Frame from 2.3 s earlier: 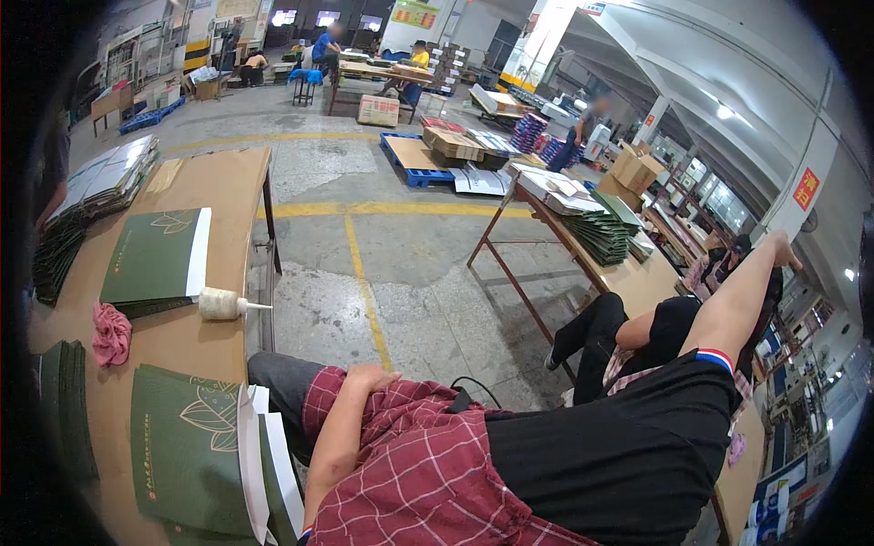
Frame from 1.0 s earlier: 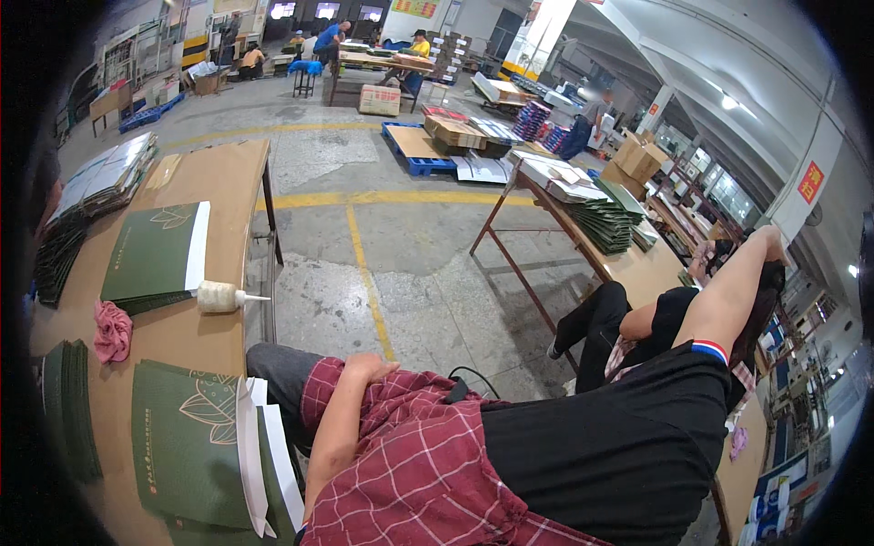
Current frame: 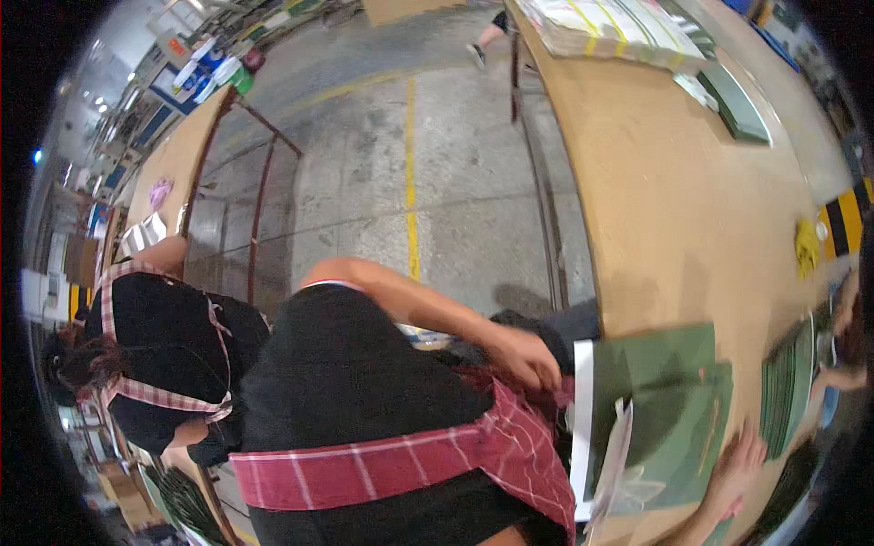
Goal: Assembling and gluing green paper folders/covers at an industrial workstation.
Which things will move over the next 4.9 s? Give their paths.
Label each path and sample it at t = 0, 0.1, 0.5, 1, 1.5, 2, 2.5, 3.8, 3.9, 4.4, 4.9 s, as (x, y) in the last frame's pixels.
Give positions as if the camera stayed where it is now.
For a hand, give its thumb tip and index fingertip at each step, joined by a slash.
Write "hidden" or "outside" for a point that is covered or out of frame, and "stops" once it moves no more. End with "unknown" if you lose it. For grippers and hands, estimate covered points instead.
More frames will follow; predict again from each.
green paper bag with white bottom flaps: (665, 445) (665, 445) (665, 445) (665, 445) (665, 445) (665, 445) (665, 445) (665, 445) (665, 445) (657, 431) (653, 427)
left hand: (535, 390)/(551, 389) (525, 366)/(540, 361) (593, 389)/(601, 393) (734, 334)/(748, 331) (729, 311)/(736, 304) (730, 298)/(730, 294) (732, 298)/(733, 297) (719, 290)/(724, 284) (747, 320)/(751, 316) (622, 370)/(648, 363) (614, 368)/(639, 376)
right hand: (738, 441)/(750, 422) (743, 408)/(754, 386) (679, 525)/(700, 516) unknown

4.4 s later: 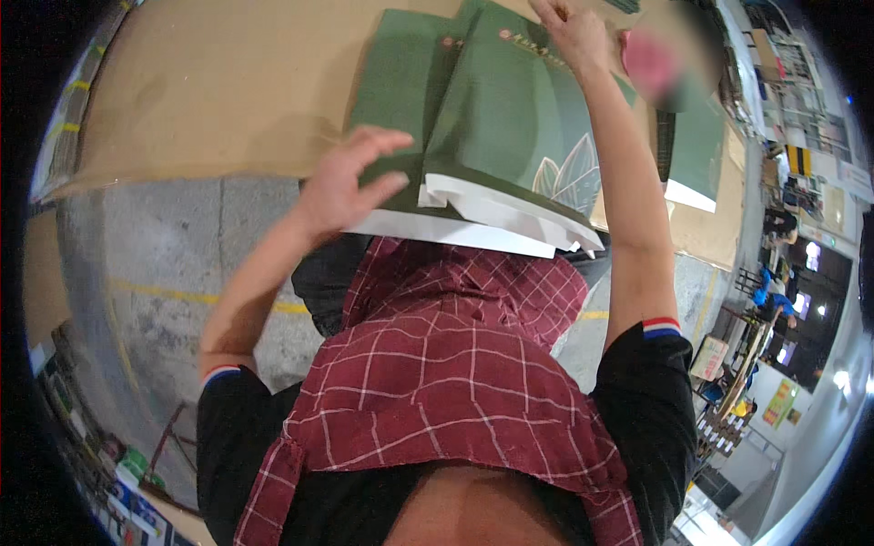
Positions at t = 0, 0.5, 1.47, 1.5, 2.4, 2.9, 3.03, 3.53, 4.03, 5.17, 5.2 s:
green paper bag with white bottom flaps: (526, 126) (513, 134) (537, 118) (535, 120) (522, 120) (527, 122) (521, 124) (534, 127) (522, 135) (444, 88) (442, 88)
left hand: (399, 179)/(406, 137) (403, 171)/(430, 139) (430, 170)/(438, 153) (431, 176)/(440, 157) (394, 126)/(409, 107) (361, 126)/(389, 110) (362, 132)/(388, 115) (507, 155)/(490, 116) (427, 145)/(456, 100) (508, 180)/(506, 167) (507, 181)/(505, 170)
right hand: (544, 26)/(548, 28) (624, 212)/(624, 192) (476, 162)/(479, 147) (476, 165)/(478, 150) (470, 175)/(467, 160) (486, 192)/(482, 172) (486, 192)/(475, 170) (482, 199)/(460, 176) (562, 226)/(572, 207) (534, 140)/(537, 116) (524, 141)/(531, 115)

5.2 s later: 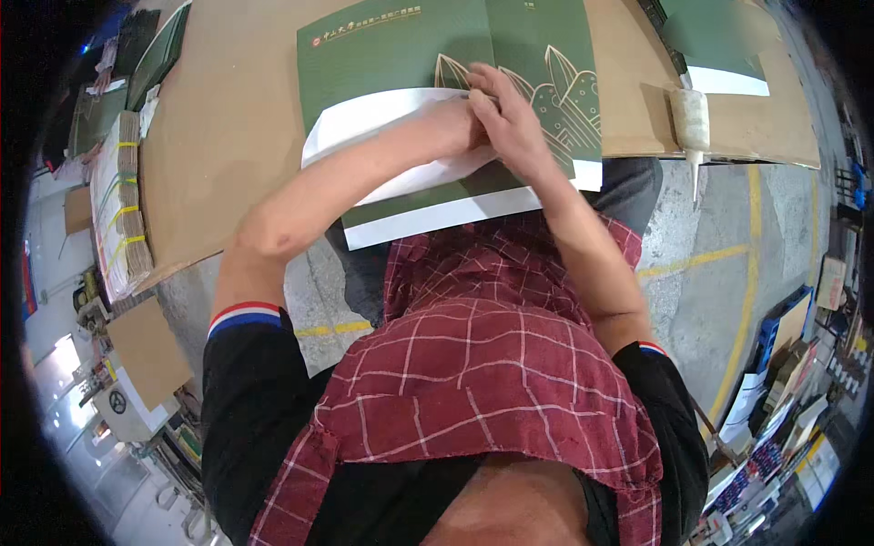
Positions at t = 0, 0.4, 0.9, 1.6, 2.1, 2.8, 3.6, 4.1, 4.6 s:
green paper bag with white bottom flaps: (399, 85) (397, 90) (393, 97) (405, 98) (405, 97) (418, 84) (419, 74) (424, 91) (412, 82)
left hand: (497, 141)/(494, 130) (482, 165)/(479, 148) (342, 173)/(315, 134) (357, 204)/(351, 169) (356, 202)/(356, 182) (349, 145)/(336, 121) (395, 117)/(392, 84) (418, 133)/(429, 120) (352, 126)/(354, 110)
right hand: (477, 95)/(479, 66) (488, 94)/(481, 64) (463, 119)/(467, 78) (503, 192)/(481, 141) (508, 168)/(487, 149) (496, 111)/(502, 92) (495, 100)/(503, 83) (488, 127)/(482, 109) (488, 103)/(476, 84)

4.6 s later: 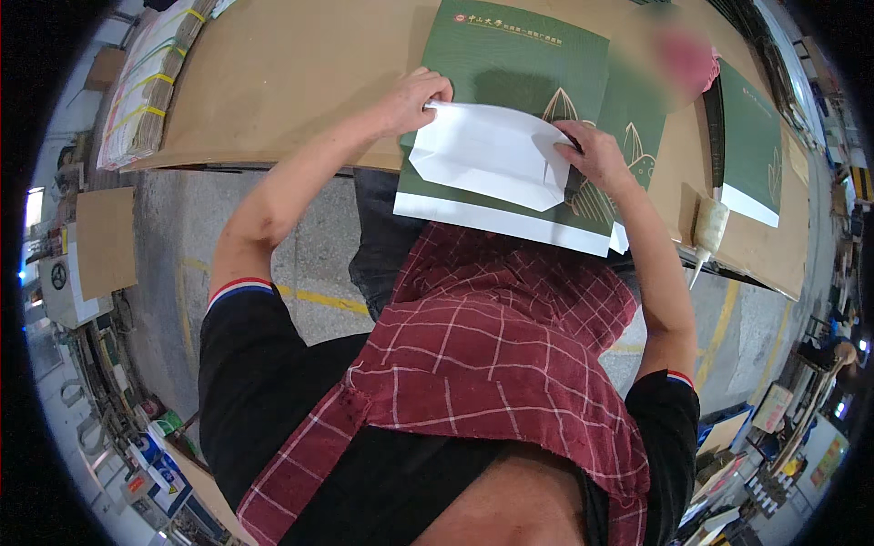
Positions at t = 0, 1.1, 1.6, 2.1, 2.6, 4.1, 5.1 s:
green paper bag with white bottom flaps: (508, 98) (507, 114) (509, 104) (527, 106) (526, 97) stops
plastic glue bottle with nozzle: (710, 227) (710, 227) (710, 227) (714, 222) (570, 107) (524, 105) (508, 101)
left hand: (434, 108)/(443, 96) (447, 185)/(461, 132) (430, 158)/(436, 117) (435, 96)/(435, 86) (445, 97)/(439, 94) (450, 123)/(457, 96) (449, 126)/(453, 99)
right hand: (562, 148)/(559, 127) (508, 181)/(508, 142) (559, 189)/(562, 159) (706, 216)/(716, 212) (578, 123)/(593, 75) (505, 124)/(546, 81) (500, 117)/(521, 86)

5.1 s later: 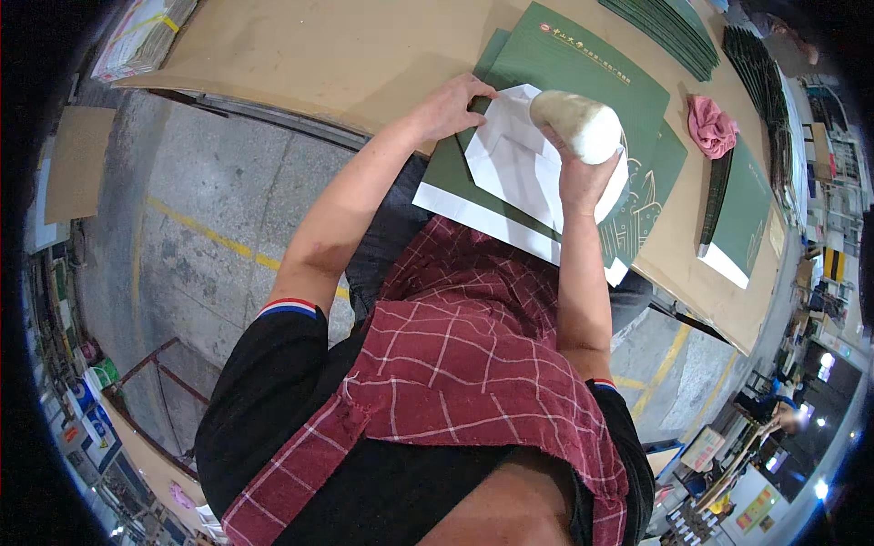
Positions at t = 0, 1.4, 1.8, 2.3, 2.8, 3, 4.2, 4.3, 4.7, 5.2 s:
green paper bag with white bottom flaps: (563, 117) (562, 125) (561, 131) (556, 133) (553, 134) (552, 133) (546, 127) stops
plastic glue bottle with nozzle: (574, 124) (564, 155) (569, 174) (589, 195) (609, 216) (620, 230) (655, 262) (652, 261) (637, 259) (654, 268)
left hand: (481, 123)/(492, 98) (480, 118)/(493, 93) (481, 116)/(492, 92) (476, 119)/(487, 93) (475, 114)/(486, 90) (473, 112)/(484, 87) (466, 111)/(476, 86) stops
right hand: (544, 131)/(573, 109) (539, 159)/(558, 136) (542, 177)/(564, 152) (560, 194)/(581, 173) (582, 213)/(604, 195) (594, 227)/(617, 210) (647, 256)/(656, 247) (641, 254)/(652, 245) (623, 252)/(637, 243) (644, 260)/(658, 253)

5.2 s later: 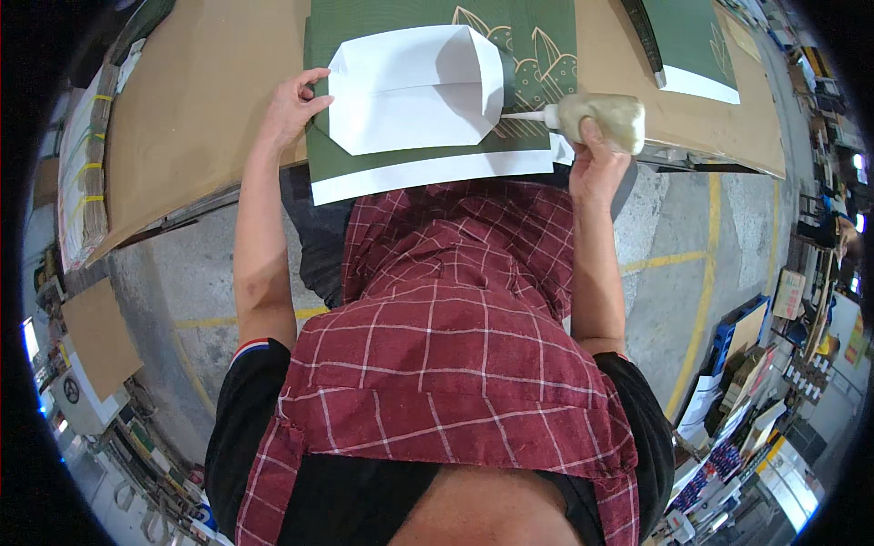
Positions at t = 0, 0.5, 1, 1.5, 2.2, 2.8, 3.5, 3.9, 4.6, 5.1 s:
green paper bag with white bottom flaps: (412, 61) (413, 54) (413, 47) (416, 49) (436, 51) (435, 64) (436, 109) (432, 103) (432, 89) (421, 74)
plastic glue bottle with nozzle: (597, 121) (631, 86) (586, 47) (689, 93) (659, 105) stops
left hand: (330, 98)/(327, 73) (332, 99)/(329, 74) (331, 103)/(329, 77) (335, 102)/(326, 64) (351, 100)/(353, 60) (345, 156)/(360, 100) (358, 198)/(357, 147) (349, 183)/(349, 147) (424, 139)/(421, 98) (434, 127)/(434, 82)
right hand: (587, 121)/(604, 106) (629, 86)/(635, 74) (577, 49)/(591, 38) (703, 89)/(691, 82) (526, 81)/(521, 52) (554, 114)/(516, 90) (534, 182)/(519, 152) (530, 178)/(518, 144) (503, 146)/(520, 135) (477, 126)/(475, 110)

